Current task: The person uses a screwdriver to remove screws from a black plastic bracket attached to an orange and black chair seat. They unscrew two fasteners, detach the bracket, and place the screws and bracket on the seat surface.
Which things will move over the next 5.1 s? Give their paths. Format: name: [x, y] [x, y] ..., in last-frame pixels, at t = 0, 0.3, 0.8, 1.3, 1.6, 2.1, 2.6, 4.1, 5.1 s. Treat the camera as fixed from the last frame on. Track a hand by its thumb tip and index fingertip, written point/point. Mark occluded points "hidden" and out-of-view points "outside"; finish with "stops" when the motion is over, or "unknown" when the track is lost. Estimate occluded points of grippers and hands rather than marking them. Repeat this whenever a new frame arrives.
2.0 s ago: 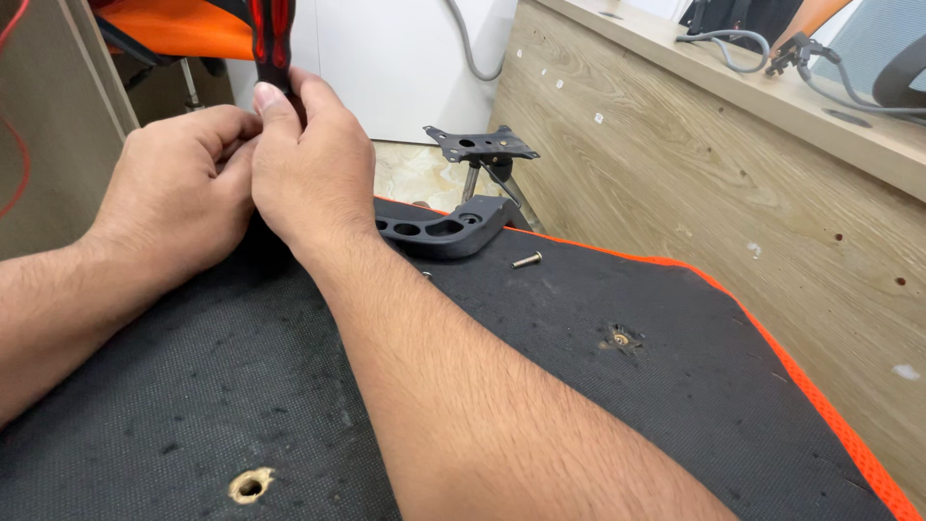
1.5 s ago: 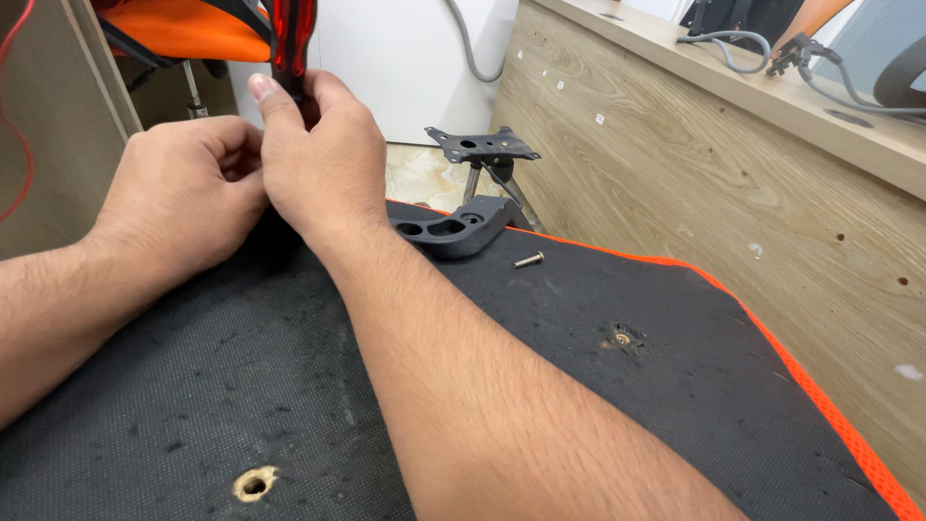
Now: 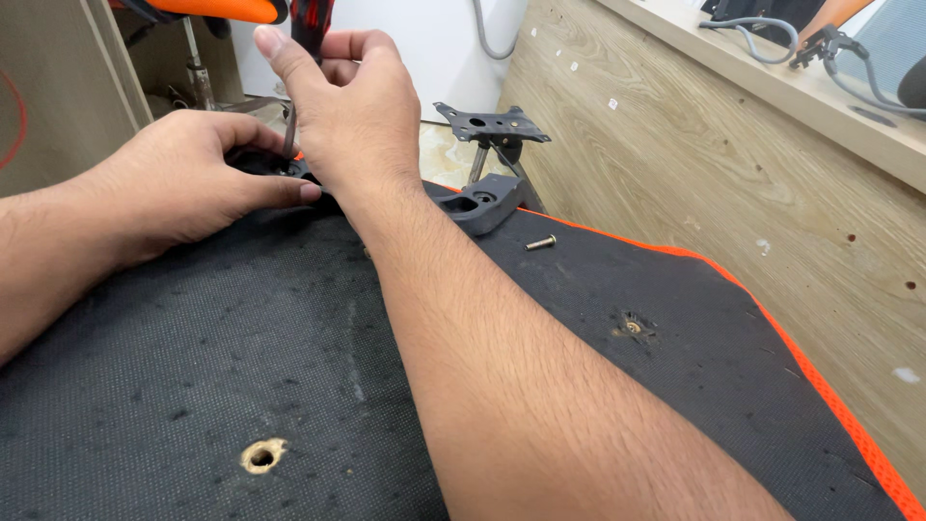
red and black screwdriver: [307, 43] [292, 36] [273, 25] [280, 53] [300, 51] [306, 50] [294, 47] [344, 58] [433, 73]
left hand: [320, 199]/[292, 163] [317, 201]/[290, 168] [285, 160]/[275, 160] [284, 153]/[280, 160] [280, 146]/[282, 160] [288, 132]/[292, 154] [289, 130]/[293, 150] [287, 164]/[284, 163] [311, 174]/[283, 170]
right hand: [270, 44]/[317, 55] [282, 46]/[274, 45] [262, 57]/[299, 61] [256, 88]/[281, 101] [277, 88]/[282, 121] [283, 93]/[283, 116] [277, 100]/[277, 115] [303, 84]/[296, 112] [380, 93]/[367, 120]

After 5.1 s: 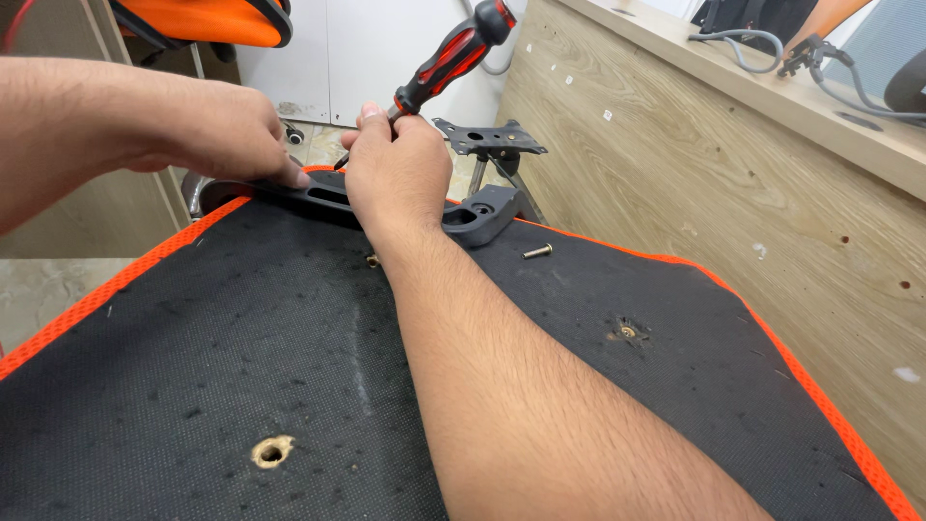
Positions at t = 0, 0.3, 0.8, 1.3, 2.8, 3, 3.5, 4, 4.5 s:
red and black screwdriver: [422, 87] [421, 86] [433, 86] [553, 72] [343, 114] [330, 108] [338, 108] [332, 108] [308, 107]
orange and black chair seat: [391, 369] [391, 369] [391, 369] [391, 369] [391, 369] [391, 369] [349, 352] [304, 344] [286, 335]
left hand: [305, 186]/[278, 182] [312, 175]/[289, 166] [329, 153]/[302, 152] [336, 141]/[342, 146] [354, 134]/[335, 180] [342, 130]/[318, 180] [343, 134]/[316, 173] [340, 129]/[308, 170] [317, 124]/[292, 169]
right hand: [371, 106]/[359, 133] [370, 108]/[358, 134] [380, 104]/[360, 137] [506, 91]/[492, 91] [399, 181]/[424, 177] [508, 192]/[532, 203] [536, 212]/[592, 222] [488, 182]/[542, 190] [472, 190]/[516, 191]

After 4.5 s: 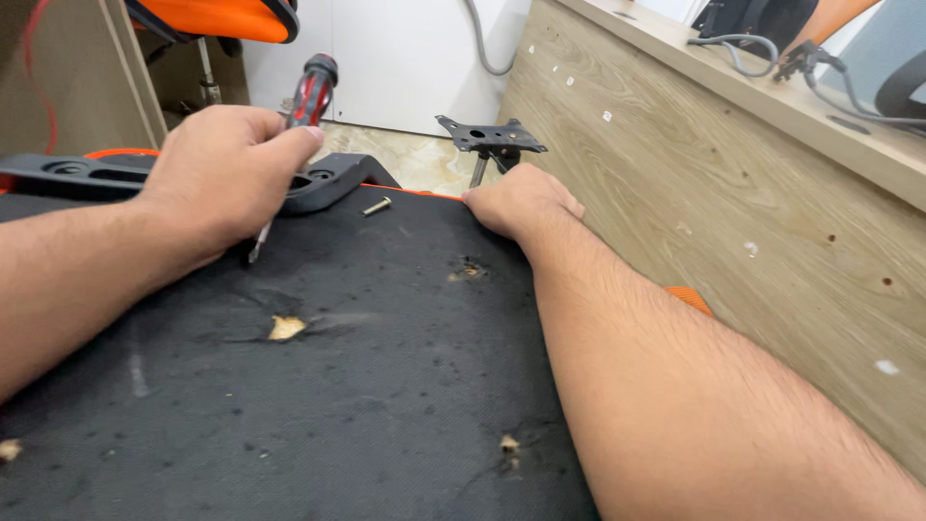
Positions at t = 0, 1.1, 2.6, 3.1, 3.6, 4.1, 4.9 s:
red and black screwdriver: [305, 116] [277, 102] [399, 150] [432, 179] [437, 181] [438, 183] [435, 168]
black plastic armrest bracket: [130, 179] [97, 177] [531, 160] [615, 299] [642, 339] hidden hidden
orange and black chair seat: [282, 347] [330, 348] stops
left hand: [315, 133]/[289, 178] [291, 122]/[293, 165] [401, 171]/[380, 215] [436, 201]/[394, 231] [441, 202]/[396, 235] [441, 205]/[398, 232] [431, 194]/[402, 227]
right hand: [472, 198]/[517, 198] [251, 220]/[278, 173] [558, 189]/[588, 220] [619, 324]/[640, 351] [641, 364]/[663, 386] [584, 346]/[600, 339] [563, 262]/[561, 264]

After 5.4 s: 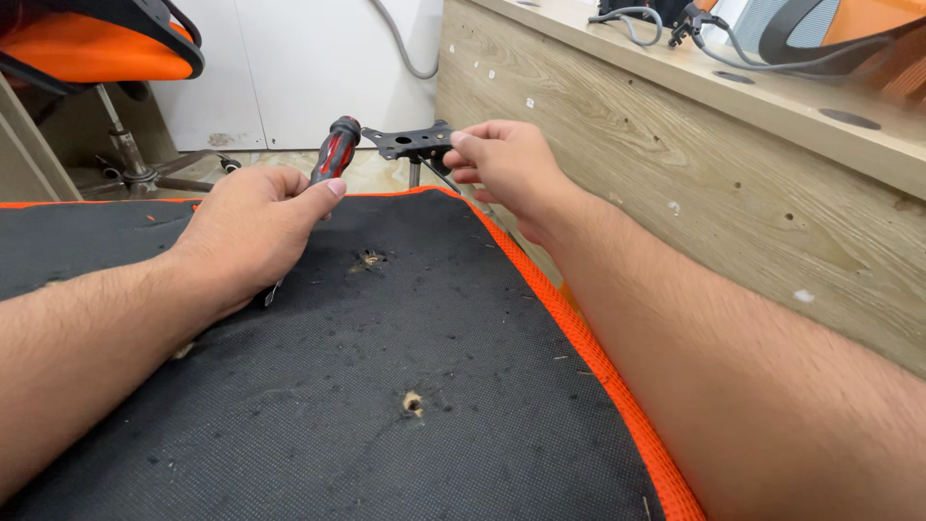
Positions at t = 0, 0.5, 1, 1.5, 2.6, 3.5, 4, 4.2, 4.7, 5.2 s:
red and black screwdriver: [331, 164] [304, 149] [339, 198] [412, 188] [401, 187] [401, 175] [454, 133] [456, 130] [420, 94] [328, 159]
metal screw: hidden hidden hidden [316, 215] hidden [272, 216] [280, 210] [280, 211] [276, 213] [245, 195]
left hand: [337, 187]/[317, 227] [320, 166]/[314, 214] [339, 181]/[322, 226] [245, 182]/[273, 173] [320, 222]/[283, 229] [295, 230]/[272, 216] [301, 226]/[279, 211] [301, 226]/[279, 213] [302, 229]/[273, 211] [285, 199]/[253, 198]
right hand: [458, 140]/[452, 147] [315, 129]/[316, 154] [347, 121]/[343, 168] [431, 124]/[411, 155] [416, 122]/[399, 156] [435, 118]/[418, 142] [471, 63]/[475, 86] [466, 57]/[473, 80] [402, 86]/[406, 114] [304, 148]/[332, 126]

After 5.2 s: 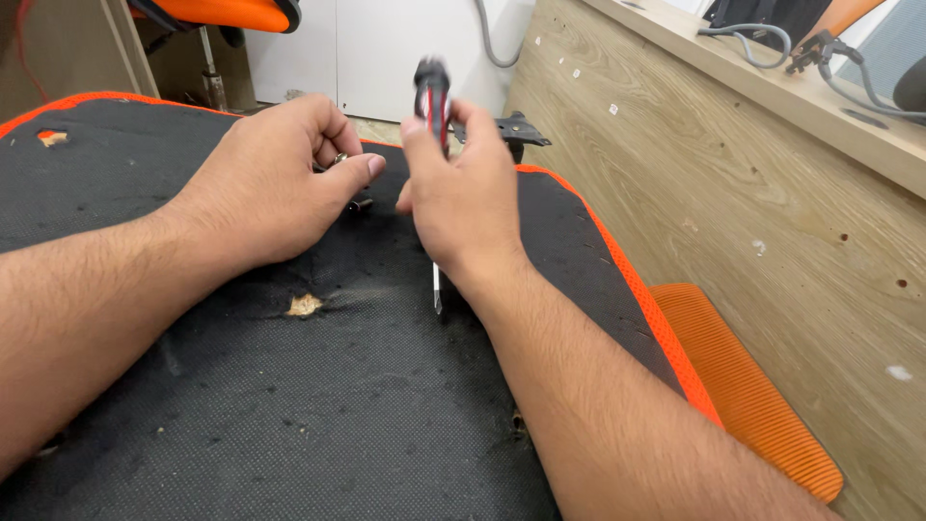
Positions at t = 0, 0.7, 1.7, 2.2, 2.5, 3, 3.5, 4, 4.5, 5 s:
red and black screwdriver: [433, 137] [406, 279] [443, 219] [425, 214] [381, 249] stops
metal screw: [340, 159] [350, 140] [467, 171] hidden hidden hidden hidden [510, 227] hidden hidden
left hand: [376, 169]/[345, 163] [372, 151]/[356, 151] [432, 248]/[382, 183] [430, 231]/[397, 192] [427, 223]/[406, 184] [421, 231]/[395, 200] [413, 218]/[393, 204] stops
right hand: [408, 121]/[434, 104] [370, 185]/[378, 180] [457, 175]/[464, 168] [452, 211]/[458, 187] [428, 193]/[428, 193] [479, 212]/[466, 196] [511, 215]/[507, 208] [490, 179]/[503, 217] [480, 179]/[476, 201] [472, 225]/[472, 220]

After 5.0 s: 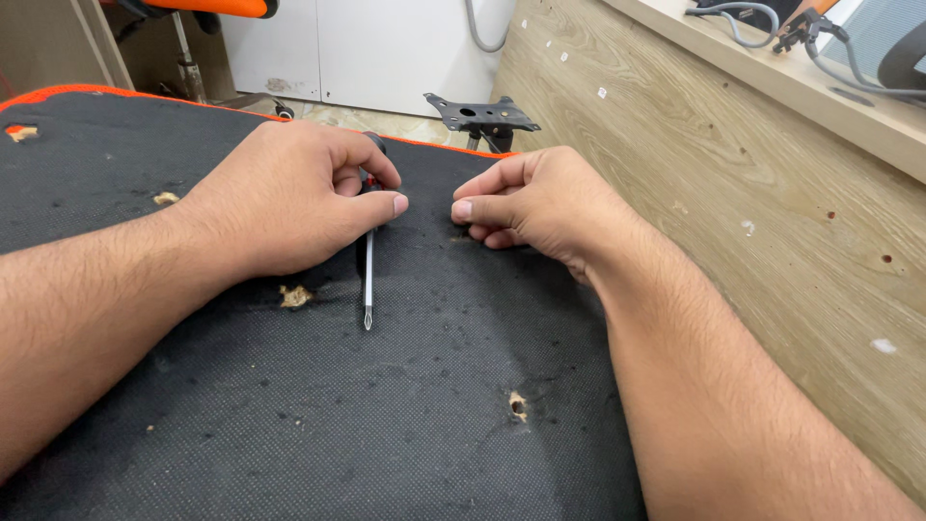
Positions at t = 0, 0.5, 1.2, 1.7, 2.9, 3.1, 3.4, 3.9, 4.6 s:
metal screw: hidden hidden [464, 224] [462, 225] [473, 211] [468, 210] [460, 209] [453, 204] [470, 210]
left hand: [399, 209]/[380, 195] [398, 208]/[377, 193] [395, 206]/[374, 194] [395, 207]/[374, 195] [395, 204]/[374, 194] [393, 205]/[373, 191] [384, 202]/[363, 188] [375, 201]/[356, 187] [392, 195]/[373, 184]
right hand: [459, 209]/[459, 205] [455, 218]/[457, 212] [452, 211]/[476, 216] [456, 213]/[484, 225] [464, 226]/[470, 224] [460, 227]/[480, 229] [452, 228]/[468, 227] [449, 222]/[460, 222] [462, 229]/[478, 225]

